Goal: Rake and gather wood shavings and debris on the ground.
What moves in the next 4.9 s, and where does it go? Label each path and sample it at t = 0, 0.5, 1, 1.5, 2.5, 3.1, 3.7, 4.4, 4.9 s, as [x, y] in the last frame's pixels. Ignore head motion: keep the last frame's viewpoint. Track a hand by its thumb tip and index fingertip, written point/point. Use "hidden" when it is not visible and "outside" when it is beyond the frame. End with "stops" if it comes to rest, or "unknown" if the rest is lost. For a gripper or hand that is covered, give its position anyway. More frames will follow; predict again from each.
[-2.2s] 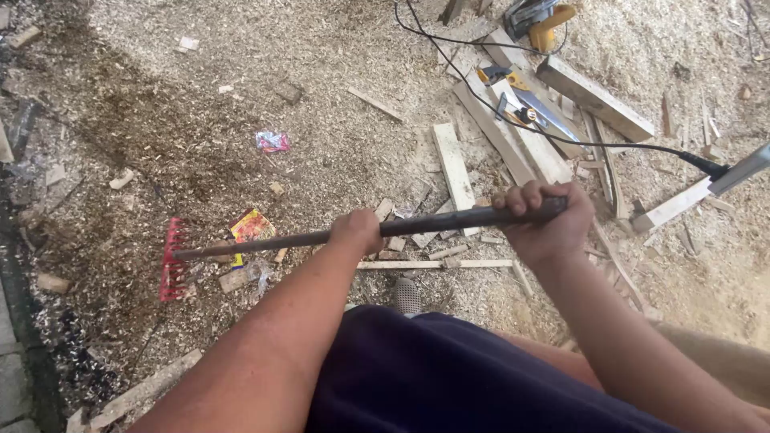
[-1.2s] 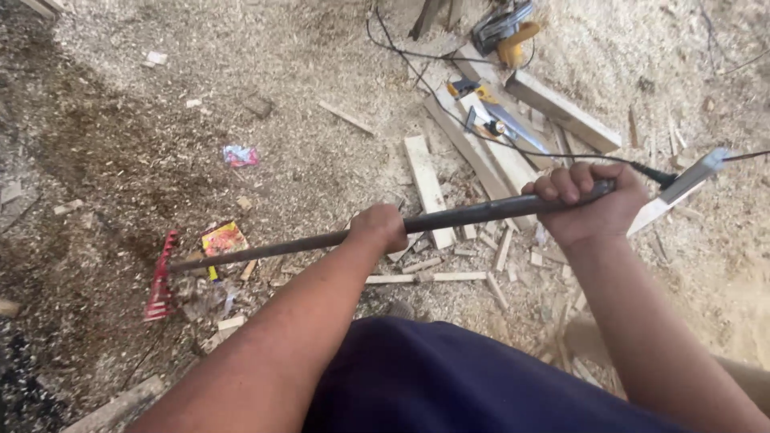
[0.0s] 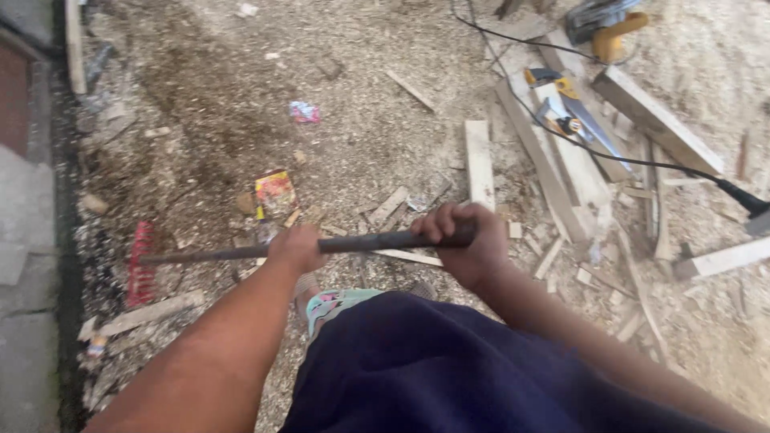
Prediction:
rake with red head: [295, 249] [431, 244] [279, 337] outside outside outside [295, 432] [370, 339] [310, 260]
weathered wooden slat: [150, 314] [150, 314] [150, 314] [150, 314] outside [165, 375] [165, 375] [219, 306] [281, 222]
left hand: [322, 261]/[314, 248] [446, 247]/[448, 244] [321, 330]/[308, 314] [265, 416]/[269, 413] outside/[347, 430] [263, 421]/[263, 403] [337, 419]/[337, 390] [426, 337]/[416, 315] [370, 248]/[363, 236]
right hand: [456, 208]/[455, 227] [736, 169]/[727, 210] [509, 286]/[507, 318] [372, 432]/outside outside outside outside outside [532, 134]/[541, 172]

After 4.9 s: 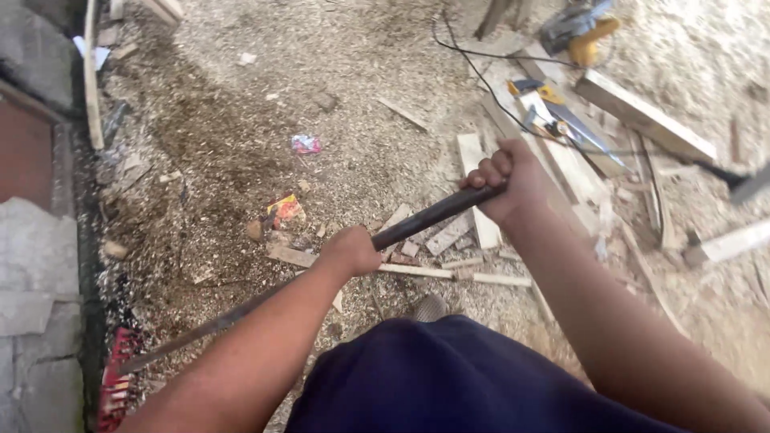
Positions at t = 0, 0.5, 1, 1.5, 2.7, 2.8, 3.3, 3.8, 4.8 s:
rake with red head: [319, 271] [357, 162] [318, 60] [293, 34] outside outside outside outside outside
yellow and red wrapper: [285, 210] [285, 210] [285, 210] [285, 210] hidden hidden hidden outside [329, 52]
left hand: [373, 256]/[366, 247] [391, 167]/[368, 174] [352, 59]/[341, 72] [320, 49]/[308, 60] outside outside outside outside outside
right hand: [501, 137]/[513, 168] [440, 9]/[461, 31] outside outside outside outside outside unknown

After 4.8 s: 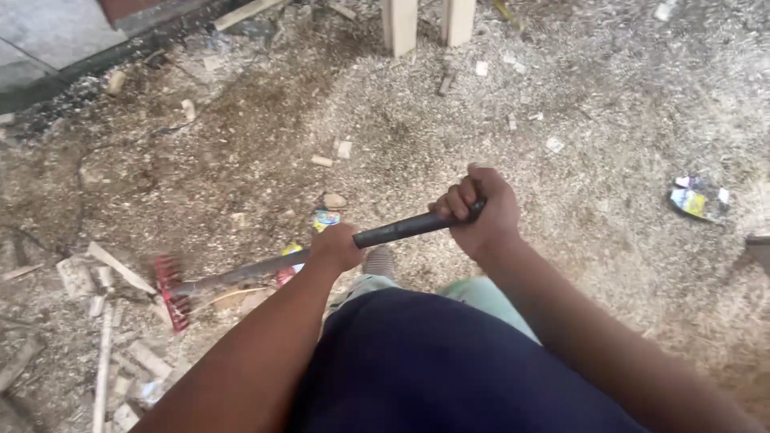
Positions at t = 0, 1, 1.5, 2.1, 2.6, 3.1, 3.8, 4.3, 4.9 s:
rake with red head: [325, 250] [369, 306] [127, 398] [64, 363] [185, 362] [87, 403] [345, 365] [180, 409] [238, 399]
long thin wooden stick: [103, 367] [103, 367] [103, 367] [103, 367] [103, 367] [103, 367] outside outside outside
flat rectangular wood block: [75, 277] [75, 277] [75, 277] [75, 277] [121, 331] [217, 272] stops
left hand: [363, 249]/[359, 249] [420, 293]/[416, 290] [211, 378]/[208, 373] [140, 392]/[124, 367] [266, 352]/[266, 346] [184, 393]/[180, 373] [386, 357]/[382, 348] [247, 384]/[244, 370] [305, 386]/[297, 370]
right hand: [475, 166]/[483, 195] [531, 293]/[533, 284] [257, 405]/[275, 381] [178, 345]/[167, 324] [284, 385]/[286, 358] [187, 395]/[176, 377] [511, 348]/[486, 326] [318, 395]/[302, 374] [328, 403]/[314, 385]

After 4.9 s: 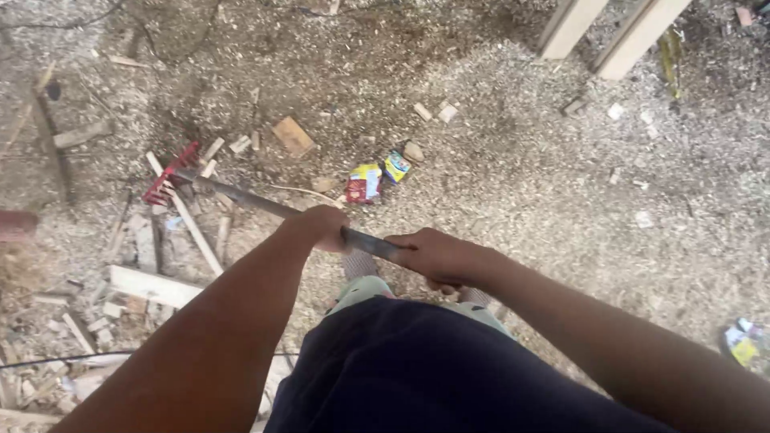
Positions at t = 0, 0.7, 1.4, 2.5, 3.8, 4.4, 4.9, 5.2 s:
rake with red head: [301, 219] [474, 239] [342, 186] [575, 208] outside [681, 169] [671, 204] outside
yellow and red wrapper: [363, 183] [363, 183] [363, 183] [363, 183] [761, 229] [498, 181] stops
long thin wooden stick: [185, 214] [215, 211] stops
left hand: [346, 254]/[343, 239] [530, 272]/[510, 260] [386, 216]/[376, 202] [582, 228]/[567, 225] outside [646, 198]/[634, 195] [660, 235]/[660, 230] outside
right hand: [393, 254]/[378, 240] [659, 279]/[631, 257] [445, 228]/[421, 208] outside/[743, 229] unknown

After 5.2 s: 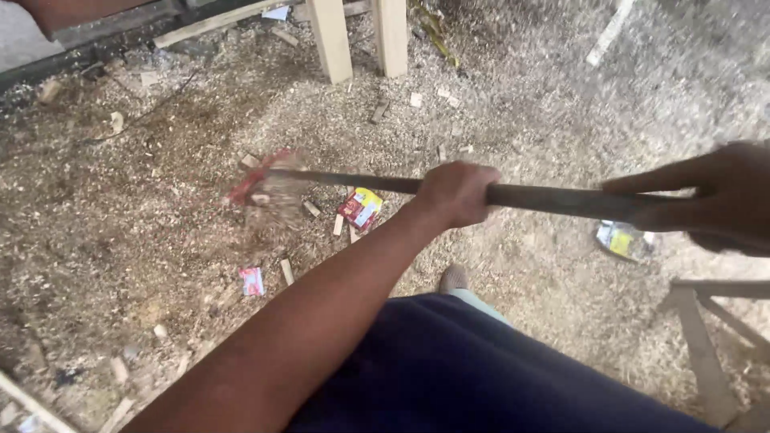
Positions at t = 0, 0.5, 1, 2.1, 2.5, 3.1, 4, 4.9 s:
rake with red head: [451, 190] [362, 142] [388, 58] outside [305, 31] [355, 69] [399, 48] [367, 16]
left hand: [488, 202]/[488, 201] [389, 169]/[391, 164] [402, 99]/[403, 87] [215, 35]/[225, 16] [352, 83]/[350, 82] [393, 121]/[394, 123] [420, 103]/[421, 103] [383, 81]/[384, 84]
right hand: [630, 229]/[604, 203] [465, 191]/[454, 172] [505, 45]/[490, 38] [236, 10]/[236, 11] [395, 51]/[393, 47] [456, 104]/[449, 97] [481, 97]/[475, 87] [428, 66]/[425, 52]

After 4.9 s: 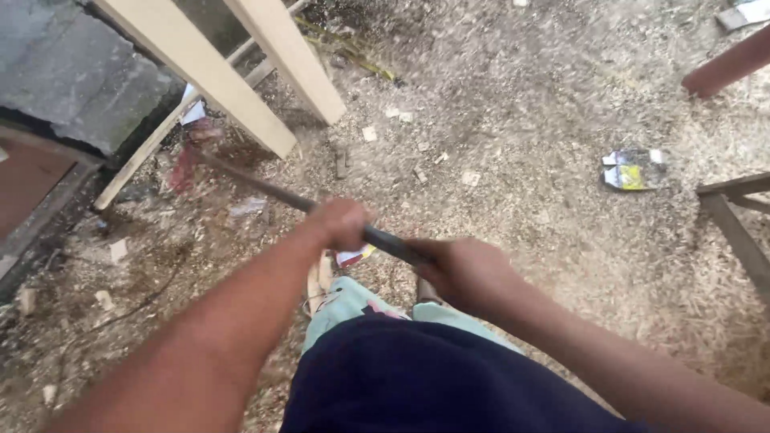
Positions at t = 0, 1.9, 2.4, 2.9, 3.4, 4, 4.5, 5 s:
rake with red head: [313, 209] [481, 261] [370, 363] [603, 166] [640, 148] [495, 351] [649, 185] [699, 160]
yellow and red wrapper: [354, 255] [354, 255] [354, 255] [390, 230] hidden hidden hidden hidden
small pink and blue wrapper: [308, 388] [308, 388] [308, 388] [308, 388] [308, 388] [308, 388] [539, 334] [575, 297]
flat rectangular wood block: hidden hidden hidden hidden [469, 268] [446, 283] [446, 283] [468, 278]
left hand: [357, 240]/[358, 240] [502, 273]/[493, 266] [388, 345]/[378, 333] [605, 165]/[593, 154] [672, 141]/[654, 144] [498, 318]/[479, 323] [651, 171]/[648, 160] [719, 153]/[688, 151]

